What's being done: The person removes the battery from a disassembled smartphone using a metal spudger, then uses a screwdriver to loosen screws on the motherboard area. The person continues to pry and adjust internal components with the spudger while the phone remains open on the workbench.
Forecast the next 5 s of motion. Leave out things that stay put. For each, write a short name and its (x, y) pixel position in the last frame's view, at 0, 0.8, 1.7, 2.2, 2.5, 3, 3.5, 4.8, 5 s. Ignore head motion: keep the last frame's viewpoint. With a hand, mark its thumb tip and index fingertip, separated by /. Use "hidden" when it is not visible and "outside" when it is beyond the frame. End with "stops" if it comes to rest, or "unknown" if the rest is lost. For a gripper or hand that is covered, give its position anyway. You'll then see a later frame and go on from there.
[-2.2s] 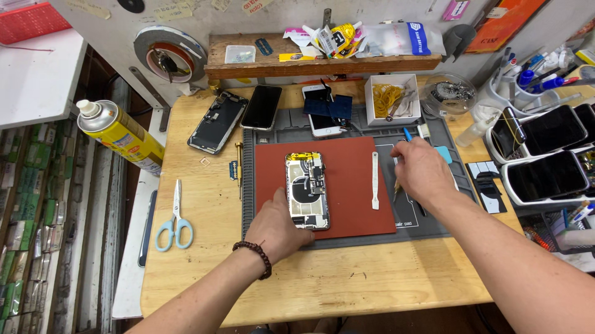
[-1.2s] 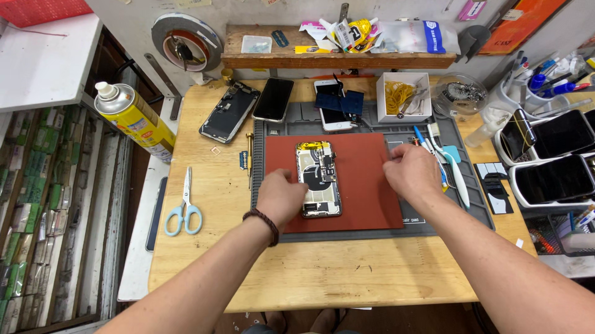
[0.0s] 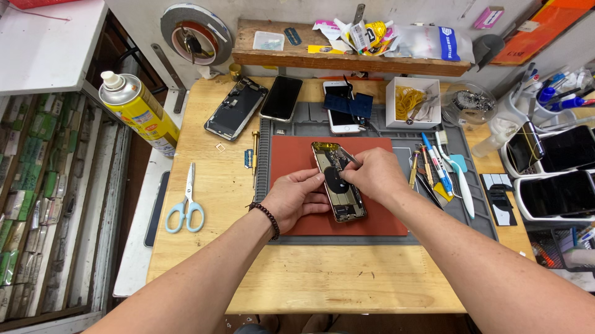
flat metal spudger: (351, 159) (341, 160) (348, 166) (350, 161) (349, 165) (344, 165) (389, 157) (377, 197) (375, 201)
left hand: (321, 174)/(331, 172) (321, 176)/(330, 174) (318, 176)/(327, 175) (317, 176)/(326, 175) (318, 177)/(327, 176) (317, 177)/(327, 176) (315, 178)/(324, 182) stops
right hand: (345, 175)/(350, 174) (344, 173)/(348, 171) (347, 185)/(343, 178) (350, 175)/(337, 159) (348, 177)/(336, 160) (342, 179)/(330, 161) (394, 143)/(380, 152) (384, 203)/(382, 202) (377, 205)/(375, 203)

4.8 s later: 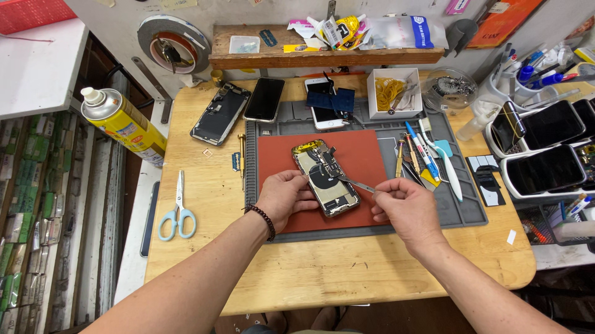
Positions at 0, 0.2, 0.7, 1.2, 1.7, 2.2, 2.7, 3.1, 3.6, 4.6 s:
flat metal spudger: (368, 188) (368, 192) (361, 193) (361, 194) (365, 194) (360, 196) (359, 196) (357, 194) (358, 196) (383, 180)
right hand: (376, 194)/(374, 193) (370, 197)/(368, 195) (366, 201)/(369, 199) (366, 202)/(370, 206) (372, 197)/(365, 205) (367, 197)/(361, 206) (366, 200)/(362, 205) (364, 198)/(361, 201) (364, 198)/(360, 201) (347, 149)/(349, 152)

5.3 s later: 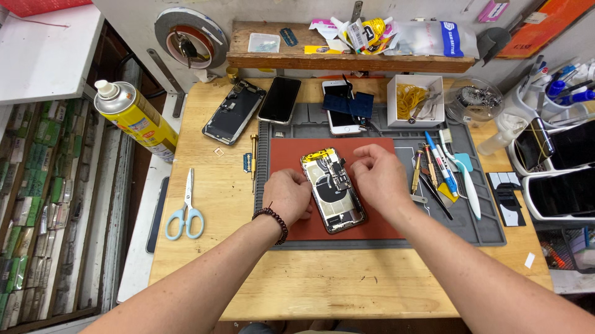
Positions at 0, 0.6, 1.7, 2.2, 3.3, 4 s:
left hand: (308, 184)/(309, 186) (311, 183)/(305, 181) (322, 185)/(317, 185) (312, 183)/(307, 181) (260, 172)/(261, 170) (253, 172)/(250, 181)
right hand: (356, 163)/(355, 153) (335, 180)/(347, 147) (350, 165)/(361, 144) (358, 187)/(357, 185) (346, 186)/(342, 187) (352, 182)/(349, 186)

